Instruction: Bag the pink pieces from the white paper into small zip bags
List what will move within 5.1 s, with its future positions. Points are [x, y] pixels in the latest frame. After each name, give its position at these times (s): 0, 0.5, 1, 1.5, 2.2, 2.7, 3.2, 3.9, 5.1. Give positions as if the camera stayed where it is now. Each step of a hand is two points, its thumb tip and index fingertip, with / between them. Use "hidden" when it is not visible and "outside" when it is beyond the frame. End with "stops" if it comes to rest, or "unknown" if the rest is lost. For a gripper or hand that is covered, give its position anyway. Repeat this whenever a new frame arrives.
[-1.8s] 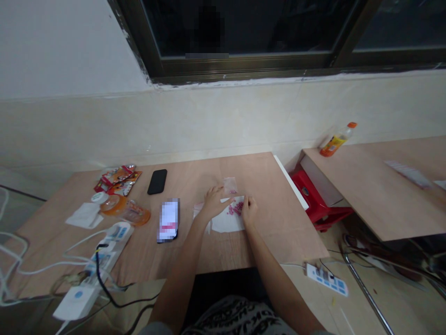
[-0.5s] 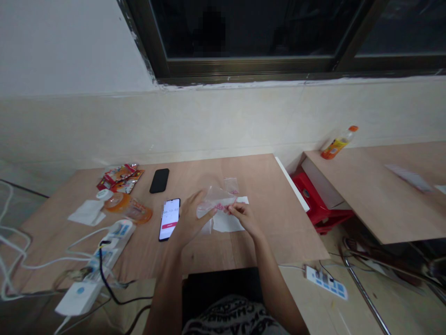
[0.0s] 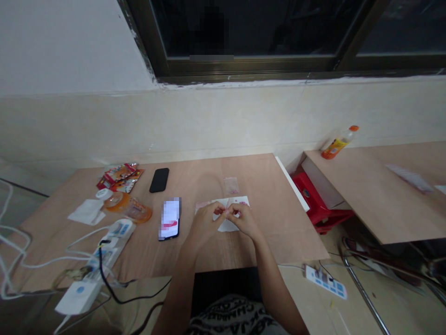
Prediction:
left hand: [226, 211]/[227, 215] [227, 210]/[230, 217] [227, 212]/[227, 217] [224, 213]/[227, 217] [224, 211]/[224, 213] [215, 202]/[224, 202] [213, 203]/[216, 201] [210, 204]/[216, 199] [219, 211]/[215, 204]
right hand: [223, 213]/[227, 219] [222, 218]/[229, 223] [223, 220]/[224, 224] [226, 216]/[225, 222] [235, 204]/[234, 210] [238, 204]/[239, 211] [241, 200]/[240, 204] [238, 200]/[234, 204] [231, 205]/[234, 215]

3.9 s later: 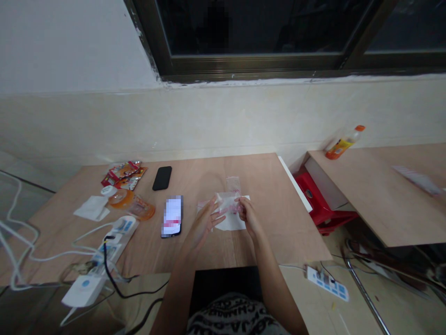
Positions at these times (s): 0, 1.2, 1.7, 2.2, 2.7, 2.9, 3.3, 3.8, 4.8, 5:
small clear zip bag: [227, 204] [224, 212] [224, 212] [203, 214] [202, 216] [201, 215] [202, 215] [205, 212] [203, 216] [203, 216]
left hand: [213, 202]/[219, 197] [222, 210]/[217, 203] [220, 215]/[218, 206] [202, 220]/[197, 209] [197, 222]/[193, 212] [198, 222]/[193, 212] [201, 222]/[195, 213] [203, 216]/[200, 208] [240, 201]/[240, 193] [241, 200]/[239, 193]
right hand: [240, 199]/[237, 203] [233, 204]/[236, 214] [239, 198]/[242, 211] [265, 195]/[261, 207] [256, 191]/[254, 202] [252, 191]/[250, 201] stops

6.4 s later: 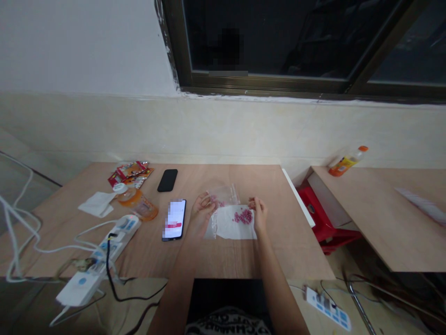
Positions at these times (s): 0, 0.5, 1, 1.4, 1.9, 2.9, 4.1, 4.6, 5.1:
small clear zip bag: [223, 195] [230, 204] [236, 205] [234, 209] [236, 210] [239, 209] [239, 202] [239, 209] [234, 213]
left hand: [215, 204]/[209, 193] [222, 205]/[216, 194] [229, 208]/[226, 207] [236, 213]/[235, 221] [233, 212]/[234, 220] [234, 211]/[236, 218] [232, 210]/[230, 212] [227, 206]/[227, 207] [227, 210]/[228, 206]
right hand: [256, 198]/[250, 202] [240, 210]/[238, 211] [237, 212]/[238, 216] [233, 218]/[237, 222] [236, 209]/[236, 216] [239, 206]/[236, 211] [247, 208]/[245, 210] [253, 208]/[253, 208] [242, 207]/[242, 213]

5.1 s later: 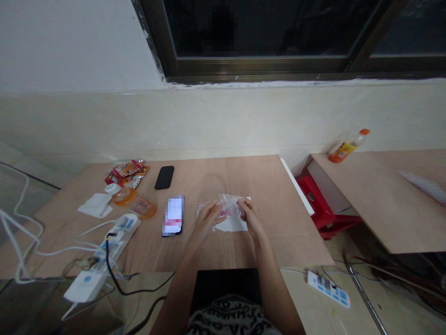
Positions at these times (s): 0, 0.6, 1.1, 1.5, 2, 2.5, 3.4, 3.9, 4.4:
small clear zip bag: [230, 207] [228, 211] [228, 211] [228, 208] [223, 206] [222, 209] [220, 214] [219, 214] [218, 223]
left hand: [222, 205]/[223, 200] [219, 206]/[218, 194] [228, 211]/[222, 191] [231, 212]/[221, 199] [223, 207]/[216, 195] [228, 213]/[217, 194] [220, 210]/[211, 195] [220, 211]/[213, 199] [217, 217]/[214, 209]

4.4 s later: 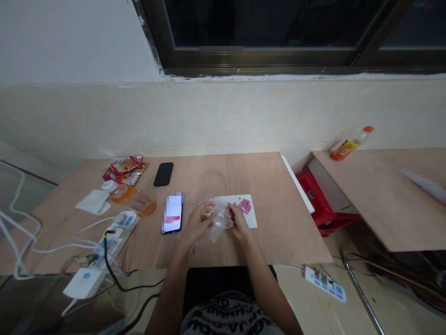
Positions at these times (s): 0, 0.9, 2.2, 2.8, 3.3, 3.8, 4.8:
small clear zip bag: [218, 221] [205, 212] stops
left hand: [217, 215]/[214, 207] [202, 214]/[202, 209] [216, 206]/[212, 196] stops
right hand: [230, 201]/[232, 212] [237, 194]/[238, 199] [237, 197]/[237, 200] [236, 197]/[237, 199] [255, 196]/[256, 198] [257, 205]/[256, 205] [243, 193]/[240, 191]

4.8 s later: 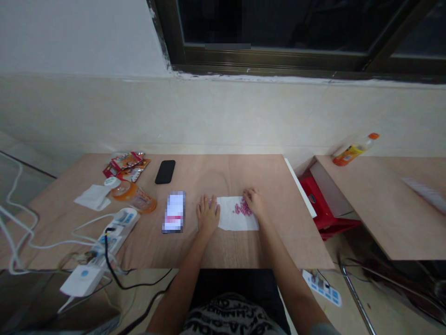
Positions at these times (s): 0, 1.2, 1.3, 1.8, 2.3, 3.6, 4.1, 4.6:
left hand: [218, 206]/[214, 196] [222, 223]/[220, 227] [223, 224]/[221, 228] [222, 225]/[221, 227] [222, 227]/[221, 228] [217, 226]/[217, 226] stops
right hand: [246, 194]/[243, 193] [253, 201]/[251, 200] [255, 201]/[253, 200] [259, 200]/[256, 203] stops

